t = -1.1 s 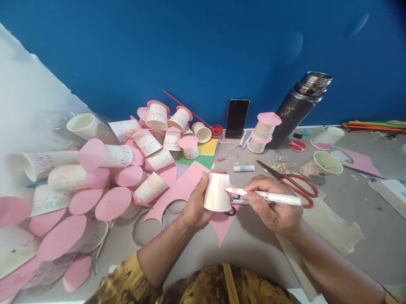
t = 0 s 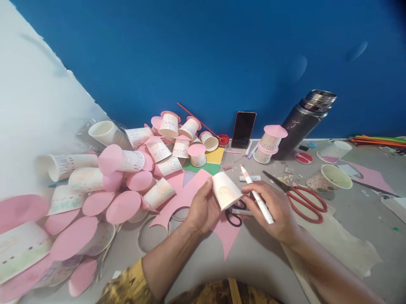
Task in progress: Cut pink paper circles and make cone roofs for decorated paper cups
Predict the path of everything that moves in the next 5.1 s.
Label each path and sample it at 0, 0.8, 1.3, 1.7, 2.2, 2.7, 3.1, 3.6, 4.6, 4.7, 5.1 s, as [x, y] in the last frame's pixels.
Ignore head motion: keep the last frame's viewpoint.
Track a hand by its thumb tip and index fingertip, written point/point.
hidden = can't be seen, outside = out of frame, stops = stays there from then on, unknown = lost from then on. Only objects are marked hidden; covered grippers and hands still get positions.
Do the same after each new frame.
white paper cup with drawings: [226, 191] [256, 202] [254, 217] [256, 219] [230, 177] [229, 177] [230, 178] stops
white marker with peach tip: [257, 195] [279, 185] [273, 196] [273, 198] [303, 200] [277, 207] [276, 203] stops
left hand: [214, 176]/[227, 176] [235, 200]/[245, 208] [234, 234]/[252, 223] [243, 230]/[253, 222] [225, 187]/[233, 190] [225, 188]/[232, 188] [227, 189]/[233, 187] [229, 189]/[236, 190] stops
right hand: [246, 196]/[244, 193] [271, 185]/[263, 183] [264, 200]/[258, 198] [264, 198]/[256, 199] [282, 195]/[278, 189] [258, 198]/[258, 200] [259, 194]/[257, 197] [259, 194]/[258, 195] [258, 196]/[255, 199] stops

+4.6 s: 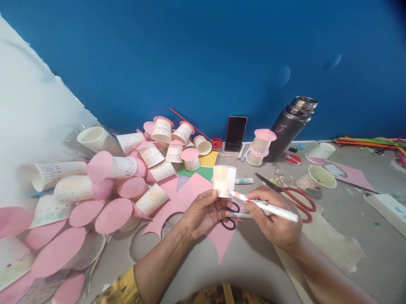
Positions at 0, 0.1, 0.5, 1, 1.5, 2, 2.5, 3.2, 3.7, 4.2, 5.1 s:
white marker with peach tip: [263, 206] [263, 206] [265, 206] [268, 203] [273, 202] [272, 206] [272, 211] [273, 210] [272, 211] [277, 208] [274, 213]
right hand: [249, 199]/[246, 202] [249, 199]/[246, 202] [249, 198]/[248, 202] [252, 196]/[250, 198] [256, 195]/[254, 197] [254, 199]/[254, 201] [253, 205]/[253, 208] [256, 202]/[254, 206] [253, 206]/[253, 208] [259, 200]/[257, 205] [256, 206]/[254, 209]

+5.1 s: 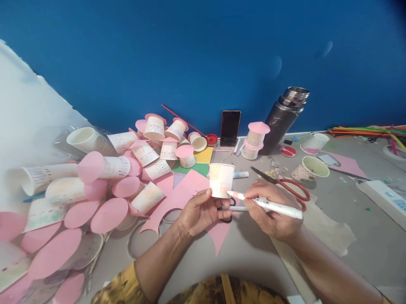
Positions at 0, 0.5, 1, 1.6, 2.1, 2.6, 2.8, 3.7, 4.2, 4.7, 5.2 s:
white paper cup with drawings: [221, 181] [221, 179] [225, 183] [222, 181] [223, 186] [225, 178] [223, 179] [193, 164] [195, 168] [212, 180] [215, 189]
white marker with peach tip: hidden hidden [270, 178] [274, 166] [260, 173] [266, 168] [262, 172] [238, 179] [224, 188] stops
white marker with purple end: [239, 209] [239, 209] [239, 209] [239, 209] [239, 209] [239, 209] [239, 209] [239, 209] [233, 207] [258, 177] [243, 202]
left hand: [211, 189]/[226, 194] [212, 187]/[226, 194] [227, 195]/[218, 184] [213, 182]/[213, 185] [215, 185]/[212, 178] [221, 192]/[211, 169] [227, 197]/[203, 168] [197, 179]/[179, 157] [199, 181]/[182, 158] [207, 198]/[203, 168] [213, 206]/[214, 174]
right hand: [248, 198]/[245, 201] [248, 198]/[245, 198] [255, 172]/[249, 165] [257, 165]/[255, 163] [244, 178]/[240, 172] [245, 176]/[243, 178] [243, 177]/[241, 179] [240, 188]/[225, 178] [239, 210]/[241, 205] [256, 178]/[254, 180] [238, 201]/[238, 202]

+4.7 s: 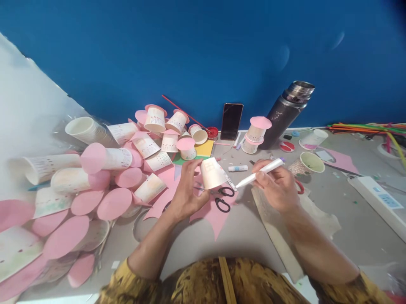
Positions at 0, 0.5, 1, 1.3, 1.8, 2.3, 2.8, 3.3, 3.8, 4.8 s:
white paper cup with drawings: [213, 173] [215, 181] [215, 184] [215, 185] [217, 187] [219, 184] [221, 184] [220, 180] [227, 184] [220, 183]
white marker with purple end: [260, 173] [246, 195] [239, 196] [240, 194] [241, 195] [251, 192] [260, 189] [273, 177] [253, 173] [251, 193]
left hand: [207, 190]/[204, 161] [213, 197]/[215, 168] [213, 200]/[217, 170] [213, 201]/[218, 172] [213, 202]/[220, 173] [214, 201]/[218, 171] [215, 200]/[216, 172] [220, 197]/[212, 170] [225, 204]/[220, 173] [218, 198]/[217, 170]
right hand: [255, 172]/[253, 174] [238, 194]/[237, 194] [233, 196]/[233, 197] [234, 195]/[234, 196] [235, 194]/[235, 197] [242, 191]/[242, 193] [249, 188]/[248, 190] [259, 176]/[254, 174] [234, 204]/[236, 165] [245, 191]/[240, 190]

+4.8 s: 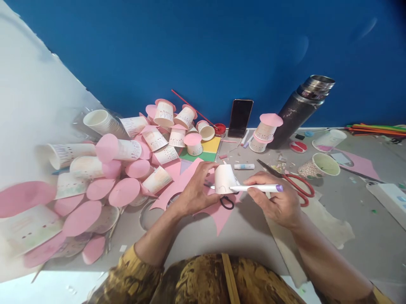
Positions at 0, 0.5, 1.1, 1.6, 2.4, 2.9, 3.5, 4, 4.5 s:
white paper cup with drawings: [225, 179] [226, 181] [228, 179] [230, 178] [231, 178] [234, 184] [225, 175] [226, 177] [228, 179]
white marker with purple end: [257, 188] [256, 190] [265, 183] [273, 184] [268, 169] [246, 174] [266, 184] [264, 188] [263, 187]
left hand: [222, 194]/[223, 166] [221, 196]/[224, 169] [226, 196]/[223, 167] [227, 198]/[221, 166] [228, 198]/[222, 166] [230, 206]/[228, 166] [228, 194]/[220, 161] [228, 196]/[222, 163] [228, 197]/[222, 165]
right hand: [250, 188]/[245, 187] [250, 189]/[245, 189] [260, 183]/[256, 186] [268, 182]/[263, 184] [258, 182]/[258, 161] [235, 204]/[240, 167] [257, 191]/[250, 176] [253, 189]/[248, 187] [253, 187]/[249, 188]

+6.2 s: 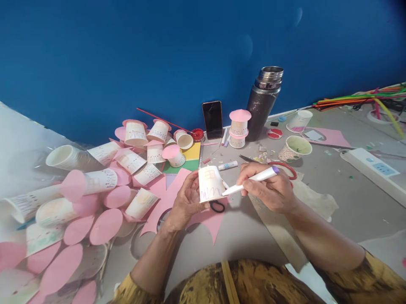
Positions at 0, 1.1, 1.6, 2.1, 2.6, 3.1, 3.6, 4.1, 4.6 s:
white paper cup with drawings: [211, 183] [212, 184] [213, 184] [211, 185] [211, 192] [211, 183] [202, 179] stops
white marker with purple end: [251, 180] [251, 179] [250, 178] [255, 166] [221, 177] [220, 170] [240, 180] [239, 181] [242, 178]
left hand: [212, 206]/[202, 171] [213, 206]/[203, 172] [213, 207]/[203, 172] [215, 204]/[203, 173] [217, 210]/[197, 170] [212, 209]/[196, 173] [204, 197]/[193, 168] [206, 198]/[196, 169] [206, 197]/[196, 169]
right hand: [242, 180]/[239, 187] [242, 179]/[239, 185] [241, 180]/[237, 185] [245, 167]/[239, 165] [218, 210]/[213, 175] [225, 199]/[219, 162] [235, 182]/[228, 180] [234, 183]/[229, 184] [237, 180]/[232, 182]

